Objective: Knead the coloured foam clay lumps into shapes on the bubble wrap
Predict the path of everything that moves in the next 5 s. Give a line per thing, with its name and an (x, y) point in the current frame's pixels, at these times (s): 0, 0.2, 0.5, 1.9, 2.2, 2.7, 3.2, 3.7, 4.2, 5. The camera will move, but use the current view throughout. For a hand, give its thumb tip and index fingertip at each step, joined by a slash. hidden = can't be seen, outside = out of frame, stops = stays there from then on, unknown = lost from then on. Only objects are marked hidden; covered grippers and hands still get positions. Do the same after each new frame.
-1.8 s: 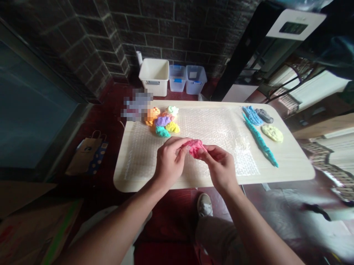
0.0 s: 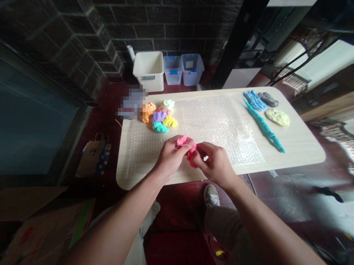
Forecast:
pink foam clay lump: (188, 149) (191, 146) (188, 146) (191, 147) (191, 145) (202, 146) (196, 143) (196, 143) (198, 145) (198, 145)
left hand: (197, 142)/(191, 147) (205, 148)/(194, 146) (193, 144)/(191, 148) (195, 155)/(195, 154) (191, 153)/(191, 142) (199, 148)/(193, 142) (188, 135)/(187, 135) (200, 144)/(191, 140) (203, 150)/(200, 144) (195, 141)/(194, 139)
right hand: (191, 154)/(195, 161) (192, 148)/(194, 158) (190, 144)/(189, 156) (192, 153)/(197, 143) (193, 148)/(199, 137) (195, 150)/(196, 145) (207, 135)/(203, 136) (206, 136)/(205, 136) (205, 137)/(207, 140) (194, 154)/(194, 143)

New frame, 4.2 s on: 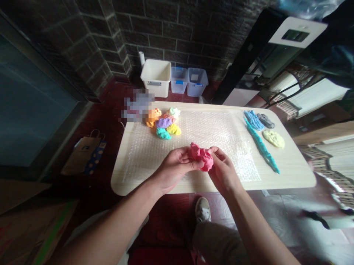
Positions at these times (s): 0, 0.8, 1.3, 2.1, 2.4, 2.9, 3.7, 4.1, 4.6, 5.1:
pink foam clay lump: (202, 157) (201, 157) (202, 154) (202, 154) (203, 156) (199, 153) (199, 152) (197, 152) (194, 155) (192, 157)
left hand: (208, 163)/(204, 156) (200, 153)/(197, 150) (203, 155)/(202, 153) (203, 159)/(204, 156) (201, 159)/(194, 150) (205, 159)/(204, 150) (201, 155)/(199, 149) (201, 152)/(201, 146) (199, 153)/(201, 148) (194, 146)/(199, 145)
right hand: (209, 150)/(210, 153) (197, 165)/(197, 154) (203, 155)/(201, 151) (198, 163)/(196, 154) (195, 167)/(198, 154) (200, 162)/(199, 146) (199, 161)/(203, 148) (201, 160)/(201, 147) (199, 161)/(195, 156) (196, 164)/(192, 152)

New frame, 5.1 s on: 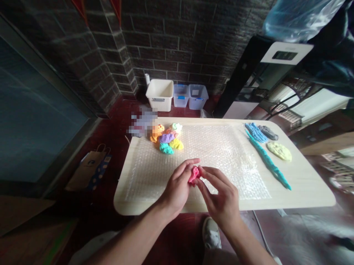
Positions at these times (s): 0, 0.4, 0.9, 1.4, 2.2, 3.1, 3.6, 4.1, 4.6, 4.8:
pink foam clay lump: (194, 174) (191, 171) (196, 169) (199, 168) (191, 178) (191, 182) (190, 176) (194, 175) (192, 178) (189, 178)
left hand: (196, 163)/(200, 162) (194, 164)/(195, 160) (199, 167)/(192, 154) (202, 167)/(204, 164) (192, 161)/(194, 177) (194, 168)/(194, 178) (188, 159)/(190, 173) (190, 162)/(193, 168) (188, 162)/(193, 167) (189, 165)/(194, 167)
right hand: (198, 181)/(193, 169) (193, 181)/(193, 166) (201, 177)/(203, 164) (203, 177)/(208, 159) (194, 183)/(190, 178) (193, 185)/(189, 179) (192, 181)/(187, 173) (195, 182)/(192, 174) (193, 184)/(188, 171) (192, 185)/(184, 173)

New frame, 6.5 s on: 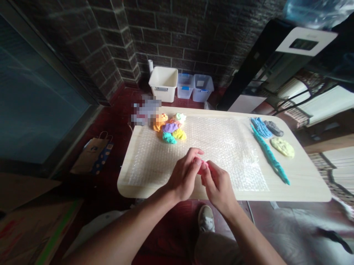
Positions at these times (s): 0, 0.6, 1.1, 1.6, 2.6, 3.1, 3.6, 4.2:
pink foam clay lump: (202, 166) (207, 162) (208, 164) (215, 164) hidden hidden (194, 173) (207, 159)
left hand: (201, 156)/(205, 155) (209, 159)/(212, 163) (214, 168)/(213, 161) (206, 157)/(207, 152) unknown
right hand: (202, 164)/(203, 179) (212, 164)/(205, 174) (217, 159)/(206, 157) (216, 156)/(211, 161) (187, 166)/(174, 167) (191, 170)/(185, 181) (201, 166)/(186, 167) (219, 150)/(210, 159)

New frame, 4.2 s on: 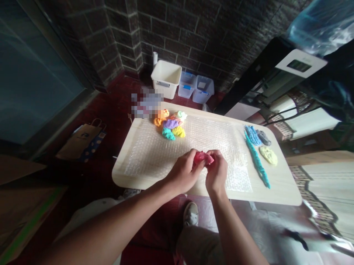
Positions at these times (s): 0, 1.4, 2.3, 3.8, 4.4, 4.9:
pink foam clay lump: (204, 158) (195, 163) (200, 162) (200, 166) (204, 167) (204, 164)
left hand: (206, 160)/(204, 164) (194, 143)/(195, 149) (199, 148)/(197, 162) (202, 151)/(196, 164) (207, 162)/(202, 170) (207, 160)/(200, 169)
right hand: (215, 151)/(206, 158) (201, 153)/(194, 171) (209, 152)/(199, 170) (205, 151)/(204, 168) (208, 152)/(203, 166) (209, 152)/(206, 166)

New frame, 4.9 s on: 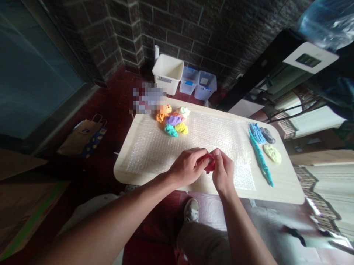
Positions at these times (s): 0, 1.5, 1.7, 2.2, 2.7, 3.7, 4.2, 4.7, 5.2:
pink foam clay lump: (209, 162) (206, 165) (202, 165) (208, 161) (209, 156) (207, 160) (204, 153) stops
left hand: (212, 158)/(204, 167) (205, 152)/(202, 163) (204, 147)/(202, 160) (210, 150)/(202, 164) (207, 148)/(206, 166) (211, 155)/(203, 165) (210, 148)/(208, 151) (213, 157)/(201, 159) (213, 156)/(205, 158)
right hand: (215, 149)/(210, 164) (208, 150)/(203, 171) (207, 150)/(203, 168) (216, 149)/(204, 165) (215, 148)/(205, 156) (213, 153)/(209, 154) (211, 153)/(210, 147) (210, 151)/(210, 147) (210, 152)/(209, 153)

